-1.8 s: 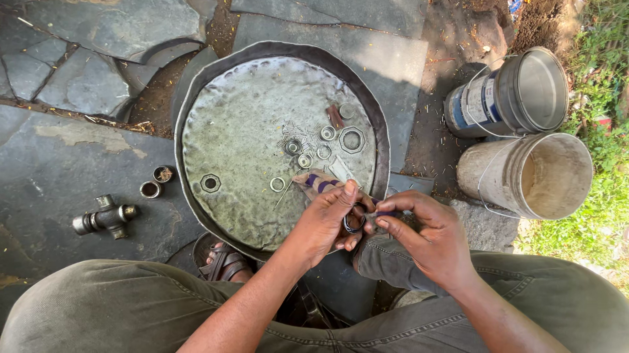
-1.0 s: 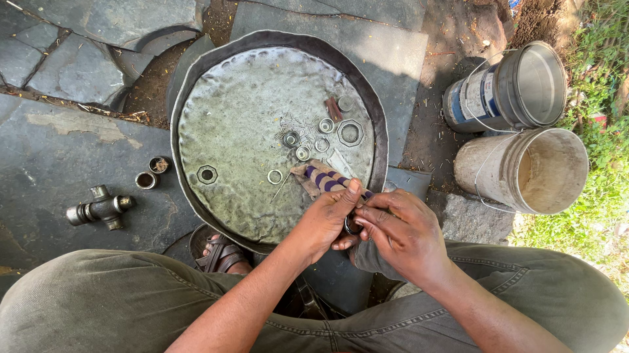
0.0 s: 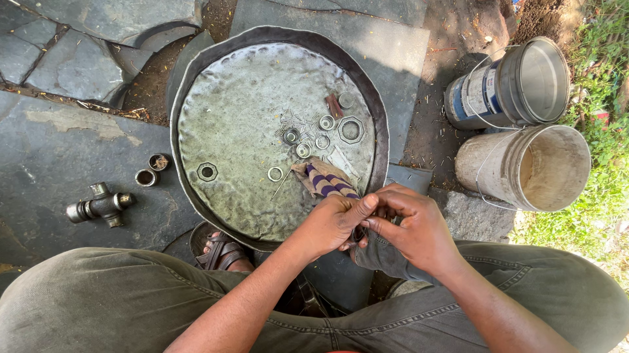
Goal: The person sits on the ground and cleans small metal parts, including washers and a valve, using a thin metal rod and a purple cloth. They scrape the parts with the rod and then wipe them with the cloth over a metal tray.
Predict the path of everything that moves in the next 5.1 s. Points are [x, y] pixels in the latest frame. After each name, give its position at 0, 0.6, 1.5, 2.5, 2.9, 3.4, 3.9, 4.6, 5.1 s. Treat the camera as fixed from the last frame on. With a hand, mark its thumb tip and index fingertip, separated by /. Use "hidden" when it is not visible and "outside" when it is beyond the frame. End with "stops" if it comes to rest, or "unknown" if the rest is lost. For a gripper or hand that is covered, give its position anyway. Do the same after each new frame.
purple and beige striped cloth: [329, 182] [324, 176] [314, 172] [316, 170] stops
metal seal ring: [358, 231] [372, 206] [369, 192] [371, 196] [369, 196] [364, 194] [363, 200] [363, 212] [363, 205]
left hand: [372, 196]/[369, 232] [373, 213]/[361, 207] [358, 190]/[367, 198] [367, 199]/[367, 195] [361, 193]/[367, 197] [356, 188]/[363, 195] [360, 190]/[364, 204] [366, 202]/[363, 215] [363, 198]/[364, 206]
right hand: [367, 222]/[370, 209] [381, 209]/[381, 200] [383, 196]/[377, 192] [384, 201]/[379, 192] [383, 200]/[376, 193] [381, 196]/[382, 186] [380, 198]/[382, 189] [377, 202]/[378, 192] [377, 201]/[370, 191]

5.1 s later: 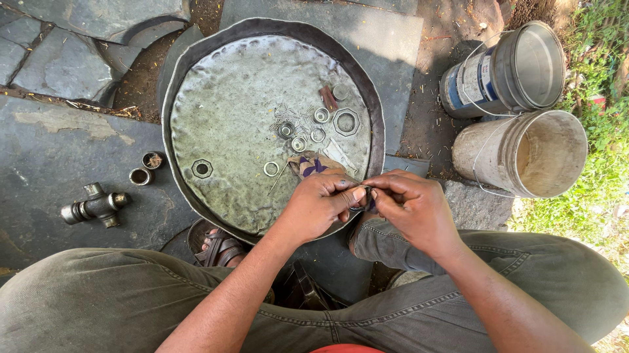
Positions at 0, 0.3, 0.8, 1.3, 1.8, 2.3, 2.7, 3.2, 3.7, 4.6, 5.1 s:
purple and beige striped cloth: [316, 167] [313, 164] [316, 162] [310, 161] [316, 165] [318, 167] [312, 164] [316, 167] [356, 200] [374, 198] [385, 187]
metal seal ring: [361, 198] [359, 193] [363, 188] [361, 194] [360, 193] [364, 192] [361, 198] [365, 192] [344, 169] [369, 186] [369, 176]
left hand: [361, 192]/[362, 199] [356, 186]/[358, 196] [363, 189]/[358, 187] [362, 191]/[359, 195] [357, 185]/[358, 199] [355, 188]/[362, 200] [364, 193]/[352, 193] [356, 185]/[355, 204] [332, 161]/[345, 173] [355, 177]/[369, 187] [348, 164]/[367, 176]
right hand: [375, 194]/[367, 184] [376, 194]/[364, 189] [372, 198]/[365, 189] [373, 199]/[366, 193] [372, 198]/[365, 191] [369, 202]/[362, 196] [369, 201]/[367, 192] [370, 203]/[363, 199] [374, 196]/[371, 178] [394, 173]/[394, 146] [359, 199]/[358, 178]

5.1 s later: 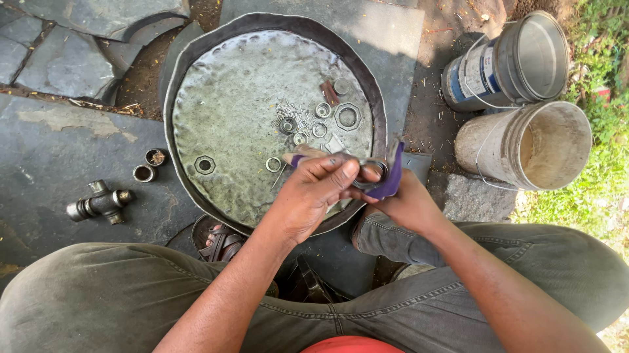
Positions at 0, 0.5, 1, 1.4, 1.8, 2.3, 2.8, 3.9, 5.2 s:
purple and beige striped cloth: [386, 184] [381, 163] [358, 155] [305, 134] [321, 142] [365, 193] [342, 169] [372, 176] [339, 167]
metal seal ring: [371, 174] [316, 145] [285, 131] [173, 93] [208, 93] [349, 177] [307, 146] [325, 153] [360, 202]
left hand: [349, 161]/[368, 174] [338, 147]/[327, 152] [311, 137]/[294, 141] [214, 87]/[186, 105] [261, 110]/[238, 102] [367, 194]/[348, 188] [334, 161]/[310, 159] [306, 124]/[323, 171] [357, 169]/[368, 198]
right hand: [361, 196]/[360, 176] [409, 171]/[399, 147] [391, 177]/[387, 156] [400, 175]/[399, 162] [395, 168]/[384, 162] [379, 193]/[371, 181] [381, 179]/[380, 167] [414, 167]/[418, 159] [373, 193]/[374, 183]

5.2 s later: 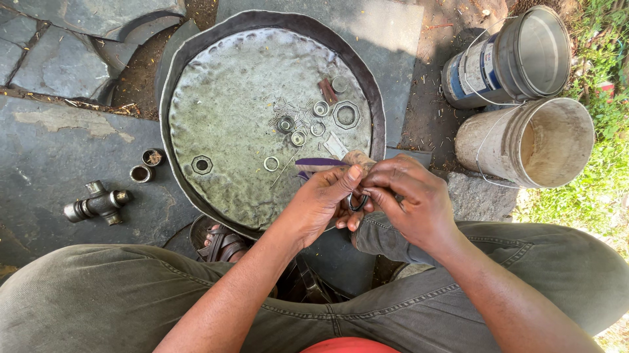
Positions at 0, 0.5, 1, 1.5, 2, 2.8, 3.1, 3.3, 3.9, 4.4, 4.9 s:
purple and beige striped cloth: [334, 165] [346, 164] [364, 201] [369, 199] [361, 198] [365, 205] [364, 205] [362, 206] [359, 205] [359, 207] [365, 207]
metal seal ring: [357, 199] [358, 200] [362, 184] [362, 184] [362, 185] [362, 183] [364, 178] [363, 178] stops
left hand: [352, 167]/[365, 195] [363, 174]/[368, 197] [368, 180]/[354, 185] [364, 178]/[358, 183] [361, 181]/[354, 187] [360, 181]/[353, 189] [358, 178]/[354, 191] [359, 176]/[356, 186] [359, 181]/[356, 182] [357, 178]/[357, 187] [355, 176]/[353, 178]
right hand: [369, 190]/[369, 180] [372, 189]/[374, 171] [372, 191]/[367, 184] [377, 181]/[369, 175] [373, 183]/[371, 176] stops

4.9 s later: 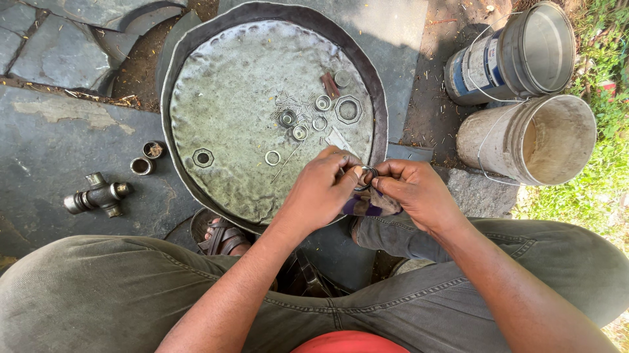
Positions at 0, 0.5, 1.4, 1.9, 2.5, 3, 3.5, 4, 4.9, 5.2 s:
purple and beige striped cloth: [369, 203] [364, 204] [363, 204] [353, 196] [353, 182] [343, 176] [341, 178] [338, 154] [363, 164] [370, 164]
metal seal ring: [365, 177] [367, 181] [365, 175] [338, 140] [333, 158] [327, 149] [316, 138] [276, 113] [288, 124] [304, 134]
left hand: [360, 172]/[358, 173] [365, 178]/[358, 176] [361, 173]/[362, 175] [336, 142]/[338, 144] [355, 169]/[339, 169] [350, 162]/[329, 162] [342, 151]/[317, 153] [304, 120]/[280, 127] [318, 132]/[294, 134] [291, 103]/[306, 146]
right hand: [375, 181]/[366, 180] [374, 186]/[366, 182] [373, 184]/[363, 179] [379, 182]/[368, 161] [380, 169]/[379, 146] [366, 185]/[365, 163] [383, 175]/[378, 167] [376, 174]/[372, 151] [432, 155]/[434, 147] [423, 153]/[425, 144]

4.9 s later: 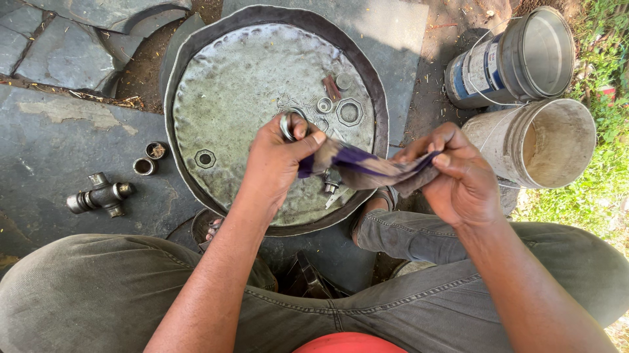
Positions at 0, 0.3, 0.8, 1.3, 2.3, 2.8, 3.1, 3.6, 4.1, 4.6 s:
purple and beige striped cloth: [366, 167] [372, 166] [377, 177] [343, 155] [342, 157] [341, 158] [341, 159] [343, 157] stops
metal seal ring: [292, 126] [307, 137] [353, 169] [364, 184] [363, 191] [366, 193] [366, 193] [367, 193] [373, 188] [372, 186]
left hand: [321, 135]/[297, 137] [295, 107]/[309, 148] [342, 143]/[369, 164] [359, 162]/[372, 182] [361, 163]/[375, 182] [366, 171]/[376, 185] [364, 168]/[377, 185] [362, 166]/[378, 186] [372, 184]/[367, 190] [369, 181]/[366, 191]
right hand: [433, 158]/[436, 151] [425, 156]/[427, 147] [387, 175]/[383, 165] [378, 178]/[381, 167] [380, 182]/[381, 168] [381, 182]/[382, 171] [378, 181]/[382, 172] [379, 183]/[378, 173] [375, 191]/[373, 182] [379, 184]/[377, 176]

